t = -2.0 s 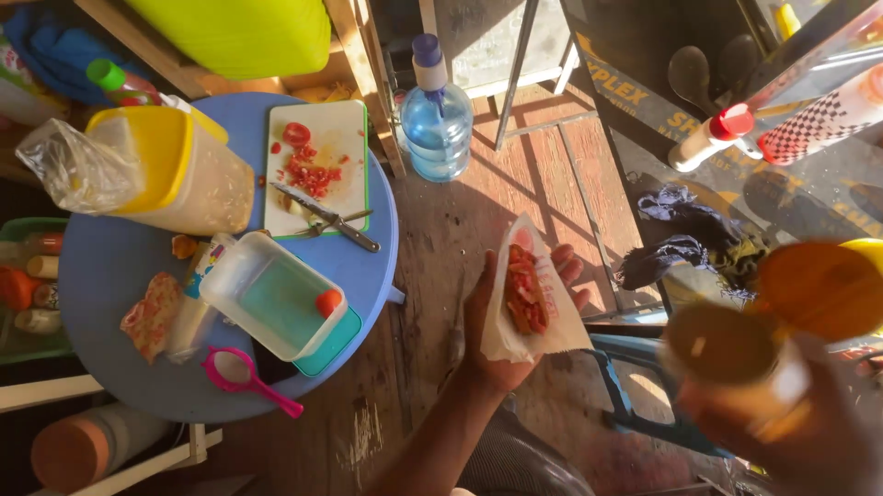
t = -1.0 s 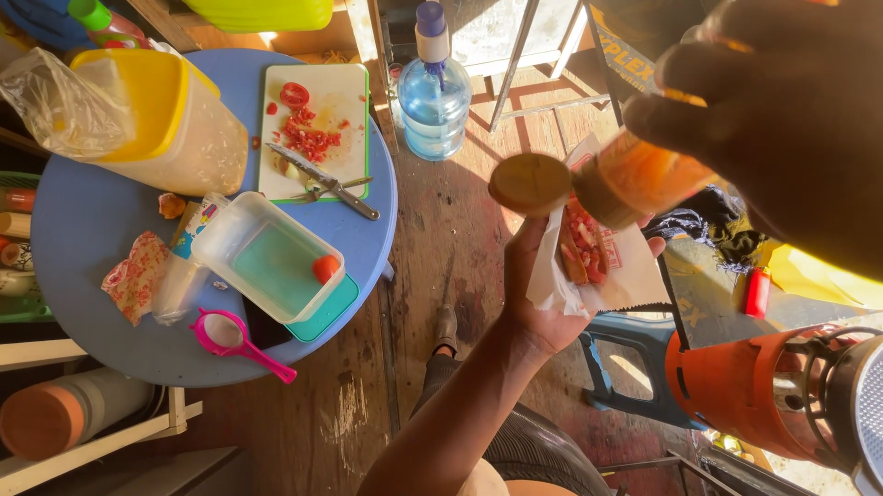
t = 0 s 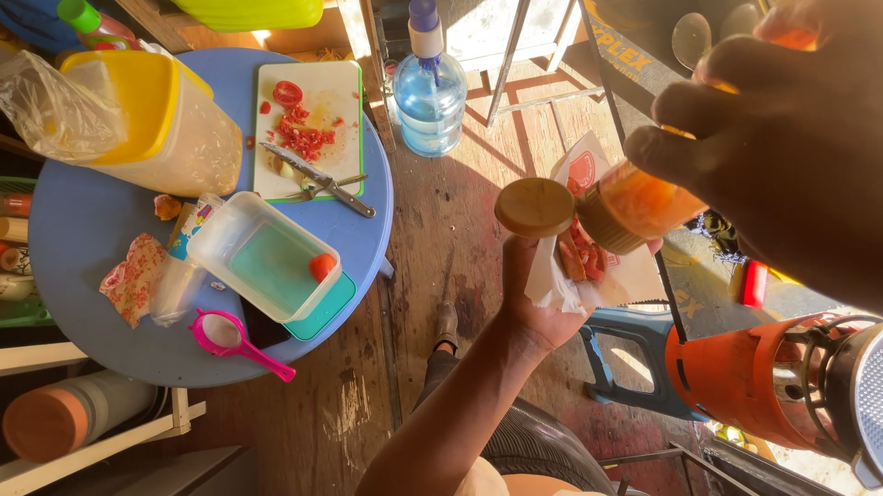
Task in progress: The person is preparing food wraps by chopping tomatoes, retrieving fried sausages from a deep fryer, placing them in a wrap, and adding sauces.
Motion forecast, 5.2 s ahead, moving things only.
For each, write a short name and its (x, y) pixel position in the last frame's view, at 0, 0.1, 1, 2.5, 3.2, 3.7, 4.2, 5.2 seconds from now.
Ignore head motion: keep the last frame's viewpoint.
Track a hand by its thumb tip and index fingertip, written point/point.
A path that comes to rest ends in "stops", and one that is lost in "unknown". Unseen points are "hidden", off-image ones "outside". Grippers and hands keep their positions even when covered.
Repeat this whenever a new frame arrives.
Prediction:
orange spice shaker with brown flip lid: (662, 190) (664, 183) (675, 198) (786, 146) stops
checkered sauce squeeze bottle: (869, 44) (869, 44) (869, 44) (869, 44) (869, 44) hidden hidden (767, 153)
tomato-topped sausage in paper wrapper: (586, 251) (588, 249) (588, 240) (526, 224) (521, 211) (540, 198) (544, 210) (551, 217)
left hand: (572, 200)/(607, 191) (569, 195)/(606, 181) (552, 193)/(580, 194) (481, 182)/(540, 161) (475, 172)/(534, 152) (499, 157)/(559, 137) (502, 172)/(571, 158) (510, 176)/(576, 154)
right hand: (727, 146)/(649, 124) (735, 145)/(655, 122) (726, 149)/(662, 137) (752, 145)/(822, 154) unknown

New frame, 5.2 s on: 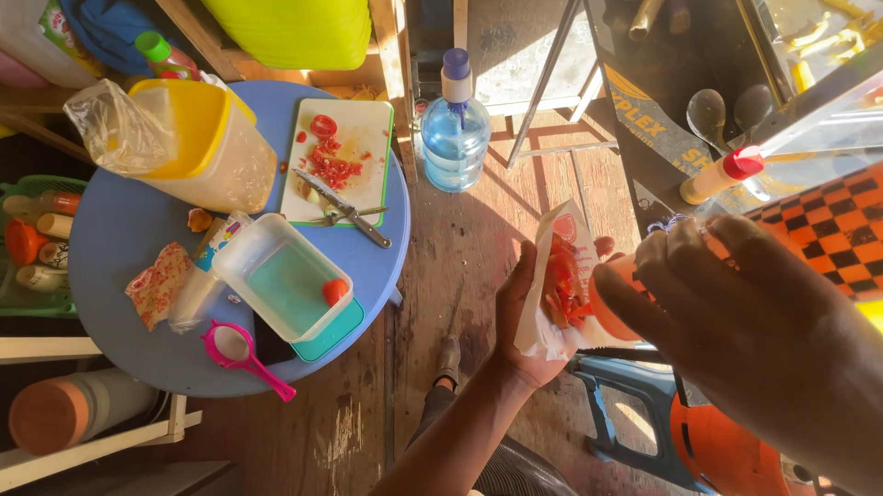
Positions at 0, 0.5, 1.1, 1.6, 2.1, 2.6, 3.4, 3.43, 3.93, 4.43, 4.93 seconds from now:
checkered sauce squeeze bottle: (766, 255) (778, 287) outside outside outside outside outside outside outside hidden hidden
tomato-topped sausage in paper wrapper: (561, 284) (573, 287) (650, 255) (742, 277) outside outside outside outside outside hidden hidden
left hand: (526, 242)/(590, 228) (537, 242)/(590, 229) (630, 199)/(689, 213) (710, 229)/(750, 212) (861, 297)/outside outside outside outside outside (639, 283)/(657, 269) (429, 319)/(408, 283)
right hand: (675, 290)/(626, 271) (685, 328)/(659, 241) outside outside (875, 397)/outside outside outside outside outside unknown

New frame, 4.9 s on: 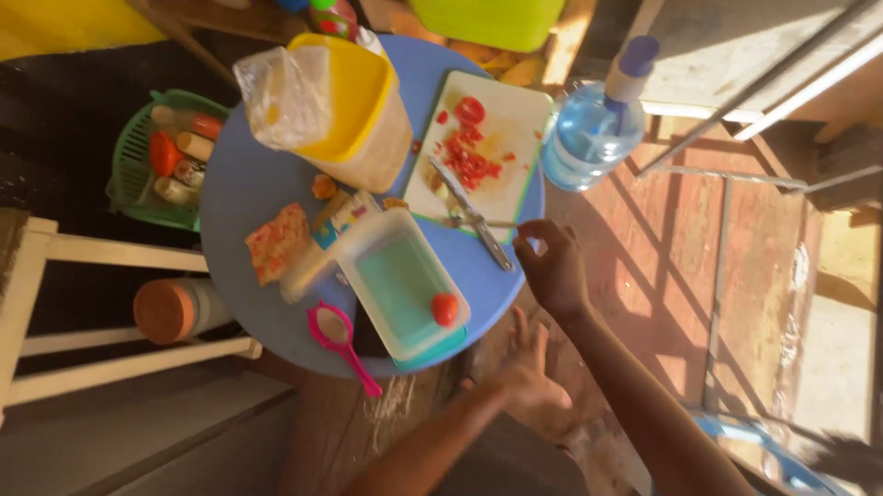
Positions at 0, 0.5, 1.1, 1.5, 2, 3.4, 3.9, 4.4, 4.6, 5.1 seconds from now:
kitchen knife with dark handle: (472, 214) (470, 206) (501, 249) (485, 241) (464, 229) outside outside (617, 353) (631, 352) outside
white paper wrapper with red print: hidden hidden hidden hidden (278, 108) outside outside (476, 352) (495, 354) outside
white paper wrapper with red print: hidden hidden hidden hidden hidden hidden outside (299, 87) (288, 92) (354, 274)
clear plastic bag of wrappers: (283, 96) (283, 96) (304, 104) (302, 97) (295, 85) hidden (285, 109) stops
left hand: (569, 409)/(540, 340) (400, 282)/(397, 277) (285, 143)/(294, 141) (311, 144)/(305, 133) (242, 84)/(248, 80) outside (428, 376)/(441, 353) (320, 111)/(293, 111) (297, 113)/(275, 109) (586, 466)/outside
right hand: (521, 252)/(522, 242) (499, 254)/(500, 242) (526, 313)/(520, 307) (515, 313)/(506, 304) (488, 301)/(483, 294) outside outside (509, 402)/(519, 408) (519, 405)/(524, 414) outside

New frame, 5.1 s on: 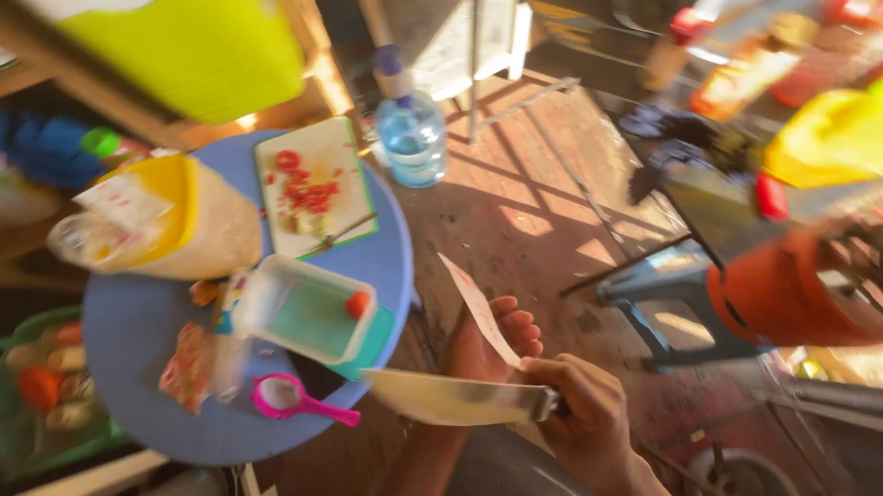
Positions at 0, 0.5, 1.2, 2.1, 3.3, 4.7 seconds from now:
kitchen knife with dark handle: (469, 400) outside outside outside outside outside
white paper wrapper with red print: (480, 311) outside outside outside outside outside
left hand: (466, 291)/(500, 304) outside outside outside outside outside
right hand: (550, 394)/(521, 368) outside outside outside outside outside

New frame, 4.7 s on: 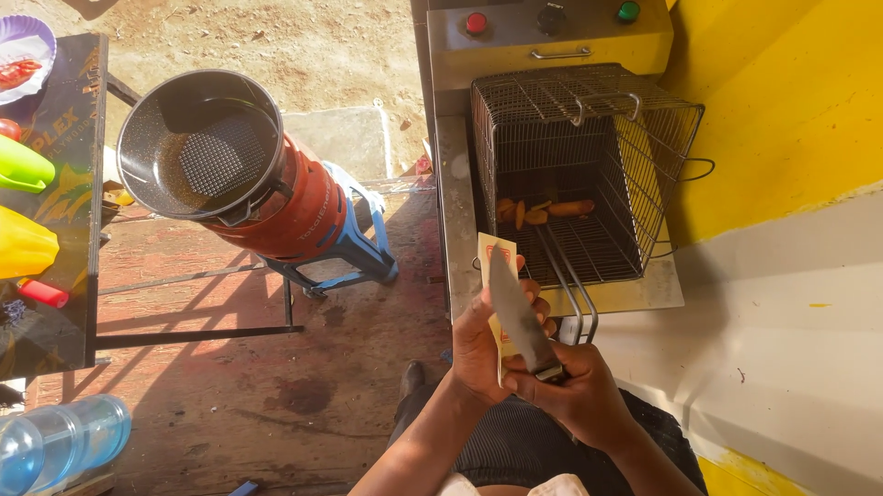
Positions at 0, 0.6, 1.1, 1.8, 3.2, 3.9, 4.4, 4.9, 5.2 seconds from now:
kitchen knife with dark handle: (523, 324) (572, 290) (607, 304) (600, 256) (512, 346) (342, 455) outside outside outside
white paper wrapper with red print: (497, 296) (480, 306) (511, 318) (459, 294) (433, 285) (243, 445) outside outside outside
left hand: (485, 294)/(524, 275) (493, 314)/(490, 255) (509, 330)/(495, 272) (433, 295)/(409, 268) (395, 296)/(399, 256) (201, 473)/(242, 417) outside outside outside
right hand: (509, 382)/(510, 377) (532, 339)/(532, 335) (566, 317)/(580, 347) (593, 262)/(604, 242) (589, 405)/(531, 354) (446, 457)/(362, 454) outside outside outside

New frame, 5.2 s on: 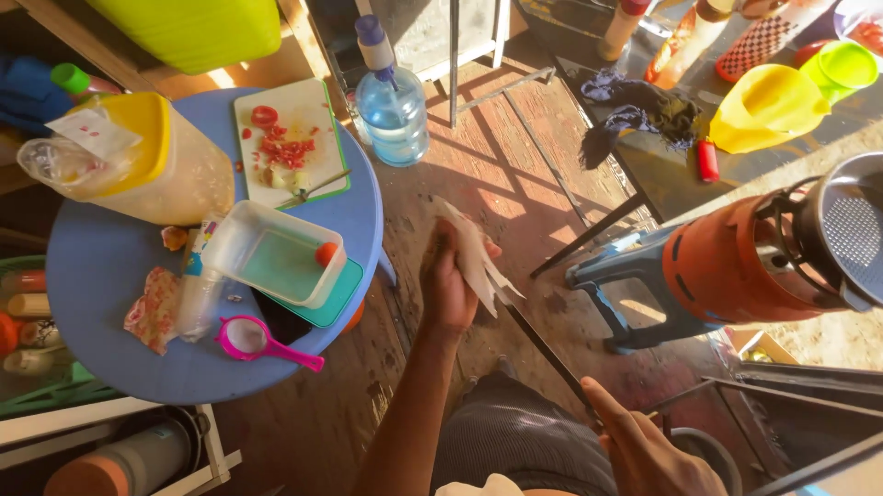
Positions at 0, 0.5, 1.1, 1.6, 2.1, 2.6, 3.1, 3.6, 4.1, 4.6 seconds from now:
kitchen knife with dark handle: (549, 355) (537, 282) (544, 317) (546, 327) (550, 319) (578, 318) (573, 364) (539, 326) (532, 326) (533, 322)
white paper wrapper with red print: (476, 259) (512, 264) (525, 288) (522, 303) (531, 291) (522, 283) (500, 317) (522, 301) (527, 307) (518, 290)
fried sausage: hidden (503, 261) (503, 285) (498, 297) (511, 291) (492, 299) (476, 305) (494, 299) (500, 303) (509, 301)
left hand: (446, 225)/(473, 218) (463, 218)/(501, 224) (472, 243)/(505, 248) (466, 260)/(501, 255) (468, 252)/(514, 244) (481, 261)/(511, 260) (439, 283)/(474, 267) (456, 267)/(511, 258) (478, 263)/(502, 261) (506, 265)/(497, 244)
right hand: (612, 442)/(591, 374) (589, 370)/(580, 319) (616, 391)/(582, 346) (623, 394)/(584, 345) (620, 391)/(595, 345) (666, 401)/(632, 346) (651, 463)/(622, 386) (625, 398)/(589, 352) (610, 394)/(573, 352) (617, 382)/(564, 340)

